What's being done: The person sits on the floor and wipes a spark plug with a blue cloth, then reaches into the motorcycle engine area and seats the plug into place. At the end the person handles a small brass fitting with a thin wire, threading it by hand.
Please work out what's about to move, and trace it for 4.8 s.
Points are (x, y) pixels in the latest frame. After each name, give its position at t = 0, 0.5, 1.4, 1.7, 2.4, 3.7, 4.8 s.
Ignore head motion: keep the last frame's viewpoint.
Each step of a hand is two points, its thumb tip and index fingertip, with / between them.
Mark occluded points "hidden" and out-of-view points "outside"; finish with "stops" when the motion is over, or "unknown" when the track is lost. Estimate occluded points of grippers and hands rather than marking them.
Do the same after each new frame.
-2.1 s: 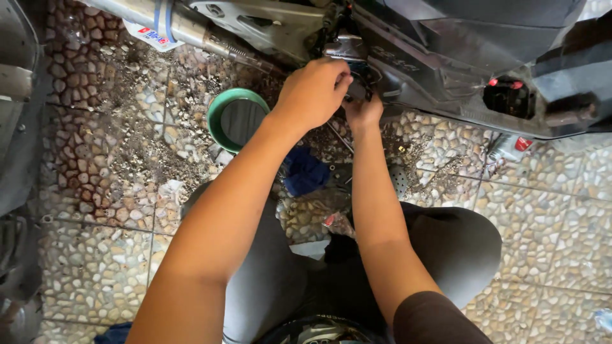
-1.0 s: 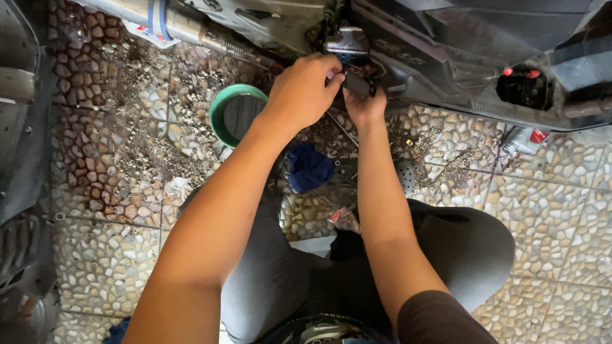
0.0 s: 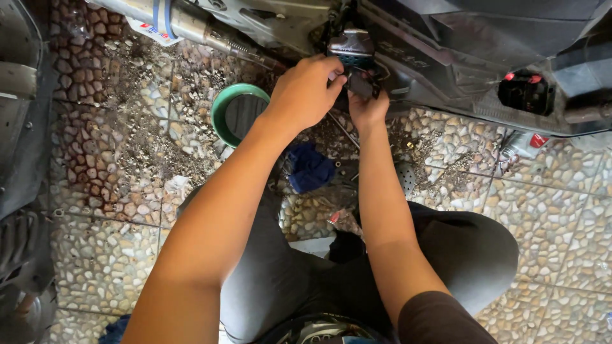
left hand: (342, 79)/(339, 73) (336, 80)/(332, 75) (329, 76)/(324, 72) (326, 77)/(322, 72) (321, 79)/(316, 72) (319, 88)/(315, 76) (319, 92)/(314, 79)
right hand: (382, 76)/(372, 71) (386, 81)/(377, 74) (385, 78)/(372, 72) (386, 78)/(373, 71) (387, 86)/(399, 82) (381, 88)/(372, 79) (385, 92)/(389, 85)

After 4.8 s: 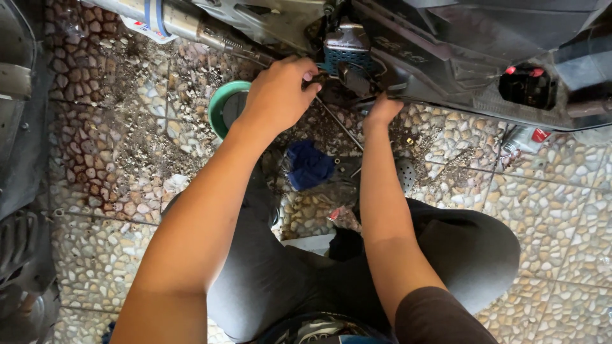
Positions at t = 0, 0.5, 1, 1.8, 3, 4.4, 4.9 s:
right hand: (388, 85)/(392, 78) (380, 73)/(368, 66) (386, 80)/(390, 74) (384, 71)/(375, 66) (384, 77)/(376, 67) (383, 82)/(384, 79) (384, 72)/(372, 64)

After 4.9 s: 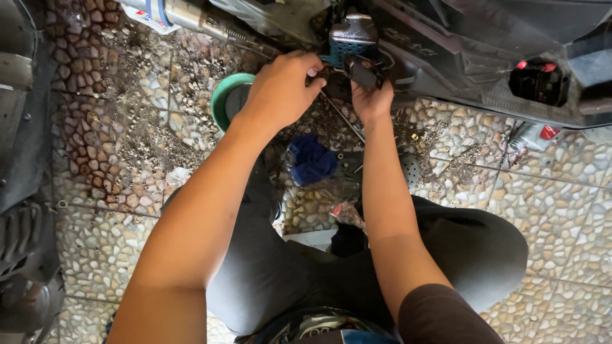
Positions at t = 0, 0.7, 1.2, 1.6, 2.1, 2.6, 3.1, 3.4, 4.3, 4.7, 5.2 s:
right hand: (388, 66)/(376, 59) (392, 77)/(397, 72) (394, 67)/(381, 59) (390, 72)/(377, 64) (390, 76)/(395, 69) (389, 67)/(375, 60) (383, 70)/(368, 61) (387, 71)/(375, 62) (389, 74)/(399, 69) (387, 73)/(375, 61) (387, 68)/(374, 62)

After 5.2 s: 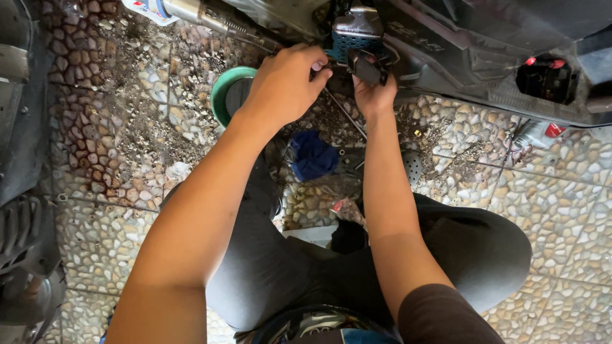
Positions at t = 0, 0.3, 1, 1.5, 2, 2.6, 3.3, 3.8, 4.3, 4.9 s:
right hand: (391, 61)/(378, 55) (392, 66)/(399, 61) (393, 60)/(379, 56) (392, 68)/(400, 61) (391, 66)/(367, 63) (388, 57)/(373, 44) (391, 66)/(384, 59) (390, 74)/(383, 70) (390, 63)/(374, 50) (398, 60)/(380, 46)

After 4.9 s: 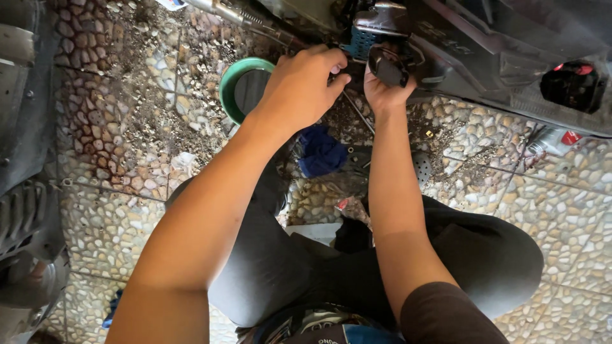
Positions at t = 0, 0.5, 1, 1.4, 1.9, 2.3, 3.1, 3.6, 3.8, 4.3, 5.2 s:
small metal ring wrench: hidden (373, 93) (362, 108) (375, 105) (390, 88) (397, 84) hidden hidden hidden hidden hidden
black rubber folding footpeg: (386, 70) (386, 70) (386, 70) (386, 70) (359, 90) (359, 111) stops
left hand: (348, 79)/(342, 67) (350, 80)/(347, 65) (370, 66)/(351, 40) (367, 82)/(339, 74) (360, 104)/(338, 101) (335, 152)/(337, 149) (327, 82)/(344, 47) (335, 80)/(344, 64) (336, 75)/(341, 59) (333, 66)/(337, 52) (325, 69)/(330, 57)
right hand: (414, 59)/(396, 43) (368, 93)/(352, 94) (354, 105)/(343, 111) (364, 107)/(354, 110) (391, 95)/(377, 103) (397, 89)/(388, 93) (392, 86)/(385, 73) (401, 91)/(388, 78) (395, 88)/(386, 75) (406, 77)/(393, 60) (394, 83)/(394, 77)

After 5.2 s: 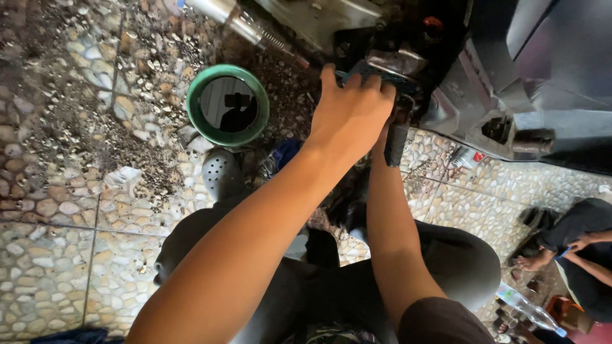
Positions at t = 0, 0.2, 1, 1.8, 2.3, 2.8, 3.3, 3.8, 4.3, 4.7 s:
left hand: (373, 109)/(378, 97) (375, 102)/(379, 91) (382, 105)/(383, 90) (425, 124)/(415, 118) (459, 134)/(448, 118) (409, 134)/(399, 128) (397, 139)/(393, 132) (401, 134)/(392, 128) (400, 133)/(390, 126) (397, 132)/(387, 125)
right hand: (375, 101)/(374, 96) (358, 96)/(361, 87) (378, 97)/(370, 86) (399, 103)/(390, 93) (381, 104)/(377, 98) (375, 97)/(378, 90) (362, 91)/(361, 84) (374, 91)/(374, 84) (377, 97)/(373, 94) (399, 99)/(391, 87)

